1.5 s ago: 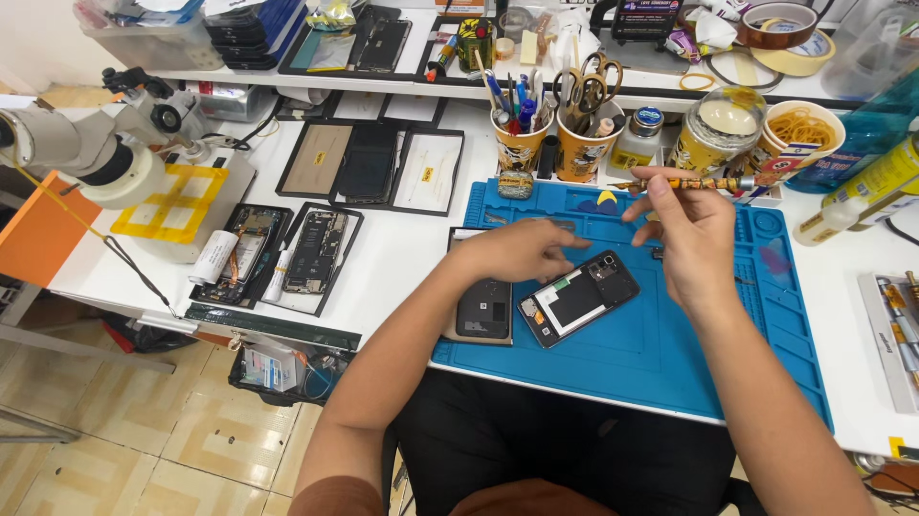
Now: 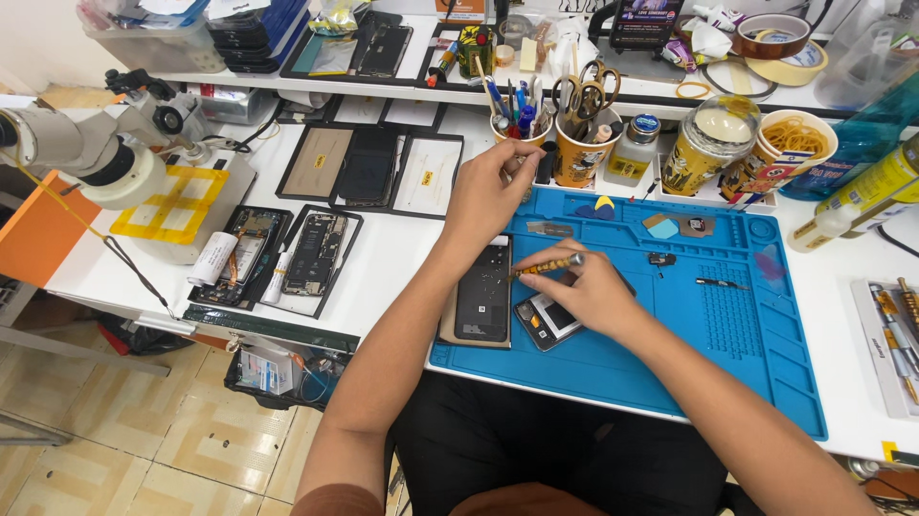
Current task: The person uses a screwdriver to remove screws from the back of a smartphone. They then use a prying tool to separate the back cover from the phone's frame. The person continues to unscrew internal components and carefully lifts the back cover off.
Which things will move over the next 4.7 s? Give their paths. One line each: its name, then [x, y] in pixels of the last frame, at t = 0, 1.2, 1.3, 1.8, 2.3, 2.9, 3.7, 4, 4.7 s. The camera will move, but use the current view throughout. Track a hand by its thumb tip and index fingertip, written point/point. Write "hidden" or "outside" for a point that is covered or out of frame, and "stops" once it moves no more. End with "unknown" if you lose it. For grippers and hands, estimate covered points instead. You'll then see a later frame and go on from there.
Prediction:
orange patterned precision screwdriver: [549, 265] [568, 253] [568, 254] [570, 254] [576, 253] [590, 258] [590, 262] [589, 263] [670, 211]
left hand: [534, 158]/[537, 153] [508, 275]/[498, 264] [506, 274]/[497, 266] [498, 273]/[495, 270] [482, 275]/[481, 265] [530, 281]/[517, 268] [521, 278]/[515, 274] [527, 283]/[518, 271] outside/[520, 515]
right hand: [523, 279]/[515, 265] [544, 266]/[533, 255] [544, 267]/[533, 254] [544, 267]/[531, 253] [547, 262]/[535, 250] [563, 269]/[552, 256] [563, 273]/[552, 259] [564, 274]/[552, 260] [642, 201]/[631, 180]

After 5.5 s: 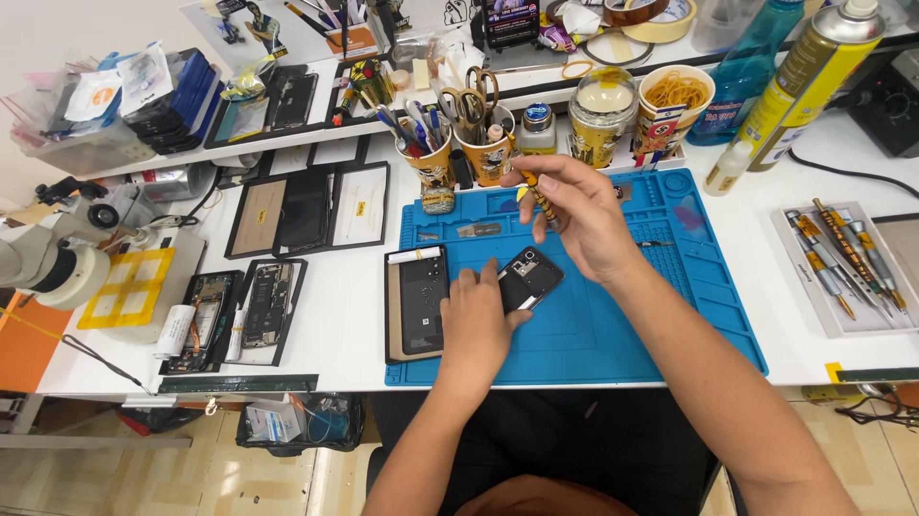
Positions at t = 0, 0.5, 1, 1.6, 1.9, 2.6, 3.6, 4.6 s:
orange patterned precision screwdriver: [540, 198] [550, 193] hidden hidden hidden [509, 181] [498, 190] [499, 189]
black smartphone with exposed internals: [520, 284] [520, 296] [499, 183] [504, 232] [491, 238] [441, 212] [452, 218] [454, 203]
left hand: [522, 316]/[489, 264] [527, 301]/[514, 266] [515, 192]/[505, 155] [518, 244]/[513, 205] [517, 229]/[519, 201] [469, 196]/[467, 175] [485, 219]/[490, 170] [484, 220]/[486, 166]
right hand: [541, 179]/[514, 160] [551, 169]/[526, 155] [567, 142]/[553, 138] [521, 174]/[519, 188] [508, 186]/[507, 191] [520, 192]/[503, 162] [511, 206]/[492, 178] [510, 205]/[494, 180]

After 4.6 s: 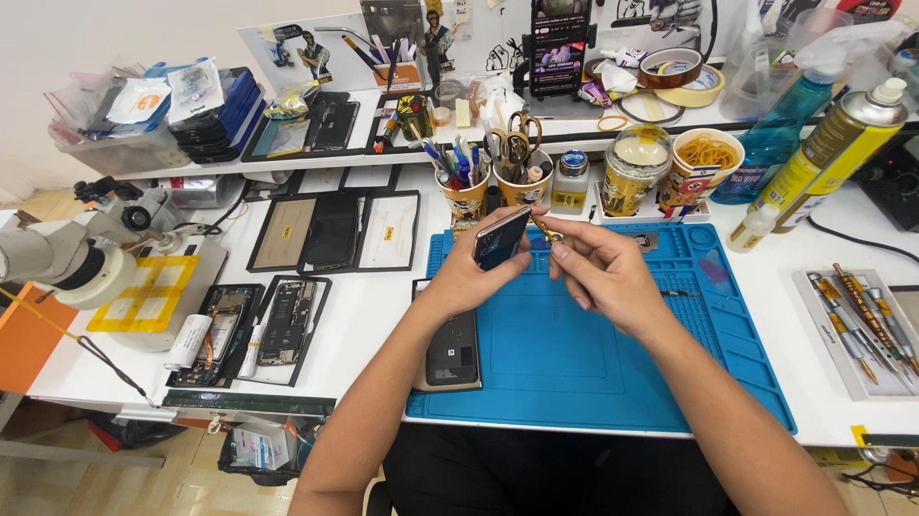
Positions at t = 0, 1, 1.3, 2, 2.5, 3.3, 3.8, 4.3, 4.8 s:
right hand: [557, 246]/[542, 220] [561, 240]/[545, 242] [556, 245]/[545, 244] [551, 253]/[546, 250] [554, 243]/[542, 256] [559, 239]/[543, 258] [553, 242]/[541, 258] [553, 245]/[542, 256] [546, 249]/[540, 249]

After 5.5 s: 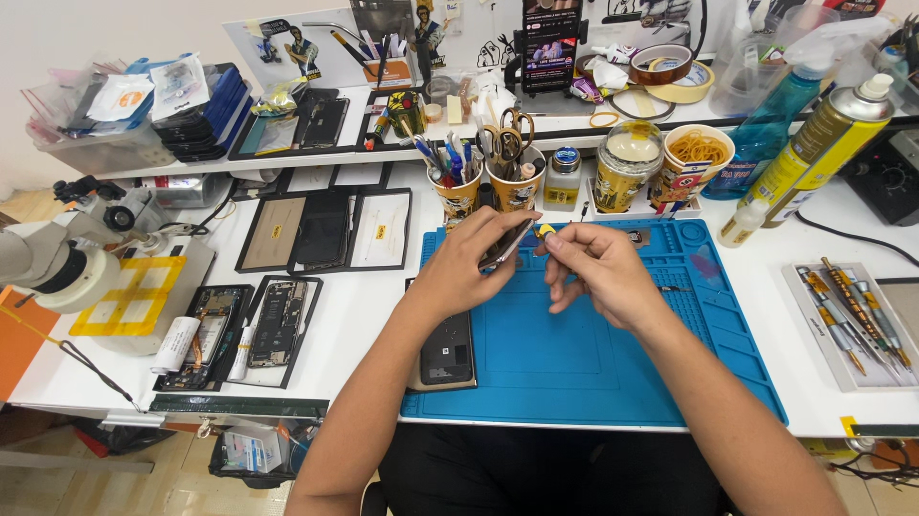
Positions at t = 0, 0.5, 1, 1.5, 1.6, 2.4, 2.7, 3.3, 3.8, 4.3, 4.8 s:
orange patterned precision screwdriver: [546, 234] [547, 234] [545, 235] [546, 234] [544, 235] [546, 235] [545, 233] [545, 233] [543, 235] [600, 251] [613, 228]
black smartphone with exposed internals: [505, 244] [507, 243] [506, 243] [507, 244] [507, 243] [508, 245] [507, 243] [508, 243] [501, 236] [484, 259] [533, 314]
left hand: [513, 252]/[538, 212] [514, 251]/[539, 212] [514, 250]/[539, 211] [514, 251]/[539, 211] [513, 250]/[538, 211] [513, 252]/[541, 211] [512, 252]/[538, 213] [514, 253]/[540, 213] [517, 246]/[532, 205] [501, 241]/[508, 230] [544, 299]/[535, 266]
right hand: [550, 239]/[542, 259] [548, 243]/[540, 259] [543, 246]/[538, 259] [546, 243]/[537, 262] [543, 243]/[536, 256] [546, 243]/[540, 261] [547, 242]/[537, 250] [548, 241]/[539, 252] [548, 244]/[541, 252] [598, 211]/[581, 200] [582, 224]/[575, 195]

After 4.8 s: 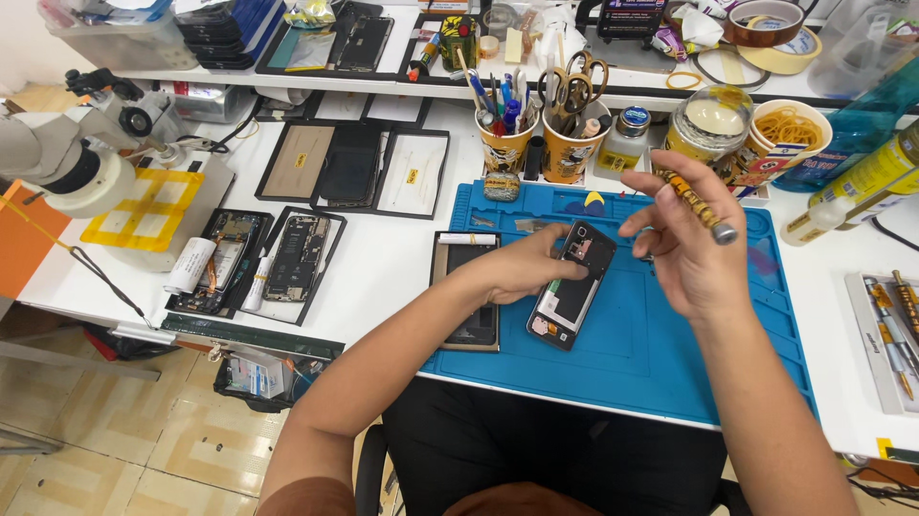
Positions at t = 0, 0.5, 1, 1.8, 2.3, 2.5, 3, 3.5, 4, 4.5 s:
orange patterned precision screwdriver: [695, 202] [713, 184] [676, 187] [646, 195] [517, 227] [513, 236] [602, 179] [622, 167] [643, 160] [661, 163]
black smartphone with exposed internals: [572, 284] [566, 294] [564, 305] stops
left hand: [589, 270]/[579, 233] [572, 292]/[560, 229] [555, 261]/[553, 245] [557, 229]/[559, 226] [487, 147]/[487, 158] [489, 148]/[489, 160] [498, 121]/[522, 132] [575, 190]/[571, 164] [569, 179]/[570, 168] [574, 180]/[583, 173]
right hand: [661, 192]/[654, 158] [677, 175]/[642, 173] [635, 186]/[621, 179] [607, 199]/[610, 196] [496, 246]/[494, 239] [493, 252]/[489, 244] [583, 184]/[568, 178] [616, 167]/[593, 160] [633, 160]/[614, 156] [627, 166]/[617, 162]

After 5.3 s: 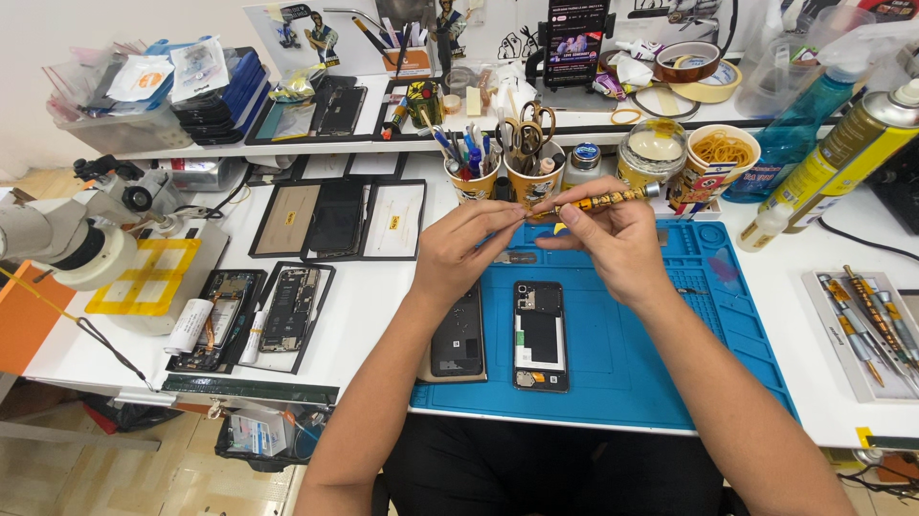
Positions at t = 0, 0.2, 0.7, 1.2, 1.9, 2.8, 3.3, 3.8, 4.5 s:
orange patterned precision screwdriver: [600, 201] [601, 201] [597, 201] [596, 201] [650, 184] [604, 172] [596, 228] [578, 218] [553, 204]
black smartphone with exposed internals: [540, 335] [540, 335] [540, 335] [540, 335] [540, 335] [541, 327] [544, 331] [547, 301] [493, 220]
left hand: [523, 217]/[529, 211] [524, 218]/[529, 212] [523, 220]/[528, 213] [522, 220]/[527, 212] [463, 318]/[467, 313] [584, 334]/[528, 302] [582, 338]/[506, 278] [573, 292]/[556, 261] [452, 169]/[498, 142]
right hand: [563, 208]/[558, 201] [563, 210]/[556, 201] [565, 208]/[557, 203] [565, 209]/[556, 203] [606, 180]/[595, 171] [616, 188]/[589, 150] [597, 185]/[580, 166] [617, 176]/[595, 158] [570, 209]/[552, 180]

